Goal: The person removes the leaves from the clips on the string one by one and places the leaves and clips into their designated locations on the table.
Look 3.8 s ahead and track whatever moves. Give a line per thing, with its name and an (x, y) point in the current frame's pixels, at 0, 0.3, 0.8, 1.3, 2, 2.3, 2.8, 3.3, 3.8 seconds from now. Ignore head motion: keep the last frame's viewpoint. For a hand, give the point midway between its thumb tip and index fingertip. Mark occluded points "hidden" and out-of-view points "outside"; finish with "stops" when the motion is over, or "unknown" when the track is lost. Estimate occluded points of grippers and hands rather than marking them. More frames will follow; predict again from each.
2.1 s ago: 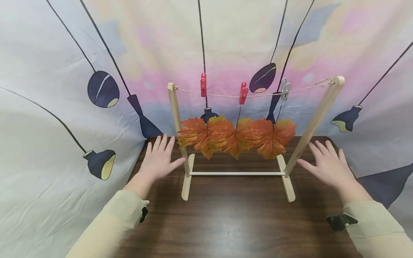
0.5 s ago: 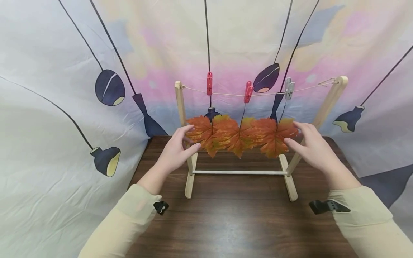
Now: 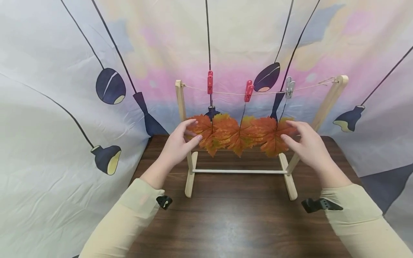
left hand: (194, 127) (195, 125) (194, 118) (198, 105) (200, 91) (201, 85) (205, 77) (206, 75) (207, 75)
right hand: (280, 128) (274, 130) (262, 130) (245, 128) (228, 124) (223, 121) (217, 116) (210, 111) (207, 108)

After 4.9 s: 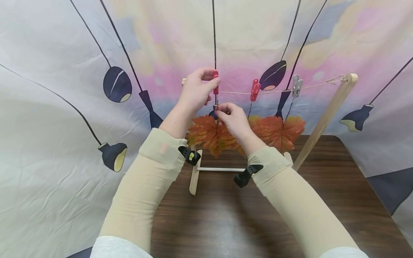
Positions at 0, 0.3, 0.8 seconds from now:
left hand: (214, 74) (212, 73) (207, 67)

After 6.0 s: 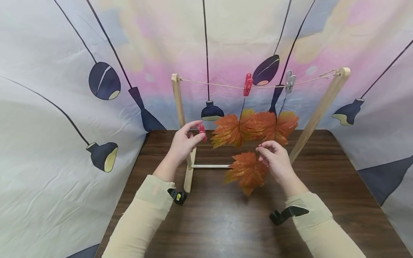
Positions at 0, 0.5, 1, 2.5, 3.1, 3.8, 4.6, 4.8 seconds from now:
red clothespin: (203, 133) (202, 140) (202, 147) (207, 161) (207, 164) (206, 172) (205, 176) (204, 177)
orange maple leaf: (248, 171) (255, 173) (258, 174) (270, 186) (271, 187) (274, 189) (277, 192) (278, 193)
left hand: (198, 128) (196, 136) (196, 143) (201, 159) (200, 163) (200, 171) (198, 176) (197, 178)
right hand: (254, 147) (263, 150) (269, 153) (282, 161) (286, 165) (291, 169) (298, 176) (299, 177)

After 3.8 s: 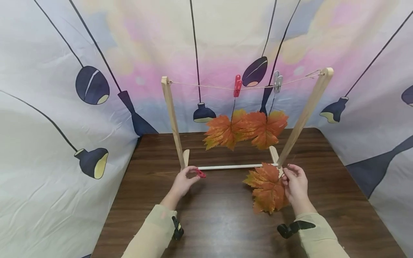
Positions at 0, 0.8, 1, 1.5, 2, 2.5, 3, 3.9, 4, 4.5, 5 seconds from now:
red clothespin: (200, 173) (199, 178) (198, 179) (197, 182) (196, 183) (197, 184) stops
orange maple leaf: (267, 188) (270, 190) (272, 191) (271, 194) (270, 195) (269, 197) (269, 197) (269, 199) (269, 199) stops
left hand: (194, 173) (192, 178) (191, 180) (190, 182) (190, 183) (188, 185) (187, 186) (187, 188) (187, 189) (188, 188) (188, 185)
right hand: (283, 167) (289, 174) (291, 175) (292, 180) (291, 183) (290, 187) stops

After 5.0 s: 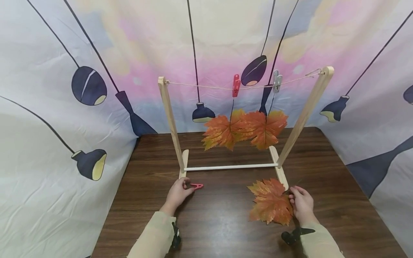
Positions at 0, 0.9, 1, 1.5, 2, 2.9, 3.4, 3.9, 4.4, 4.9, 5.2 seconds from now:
left hand: (187, 186) (187, 183) (187, 183) (189, 179) (189, 174) (192, 160) (192, 155) (192, 149) (192, 142) (193, 137) (193, 133)
right hand: (289, 188) (292, 189) (293, 189) (292, 185) (290, 177) (283, 165) (281, 160) (279, 153) (282, 144) (283, 140) (284, 135)

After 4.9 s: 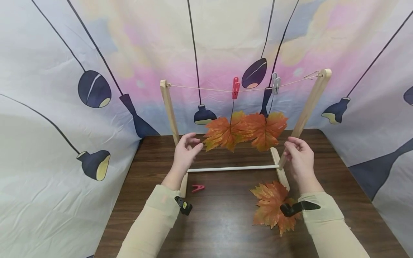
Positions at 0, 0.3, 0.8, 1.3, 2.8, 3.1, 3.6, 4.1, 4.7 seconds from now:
left hand: (194, 138) (194, 134) (194, 129) (193, 126) (207, 107) (212, 101) (221, 92) (224, 83) (229, 80)
right hand: (283, 141) (284, 136) (280, 132) (275, 129) (243, 118) (237, 115) (234, 111) (231, 110) (228, 107)

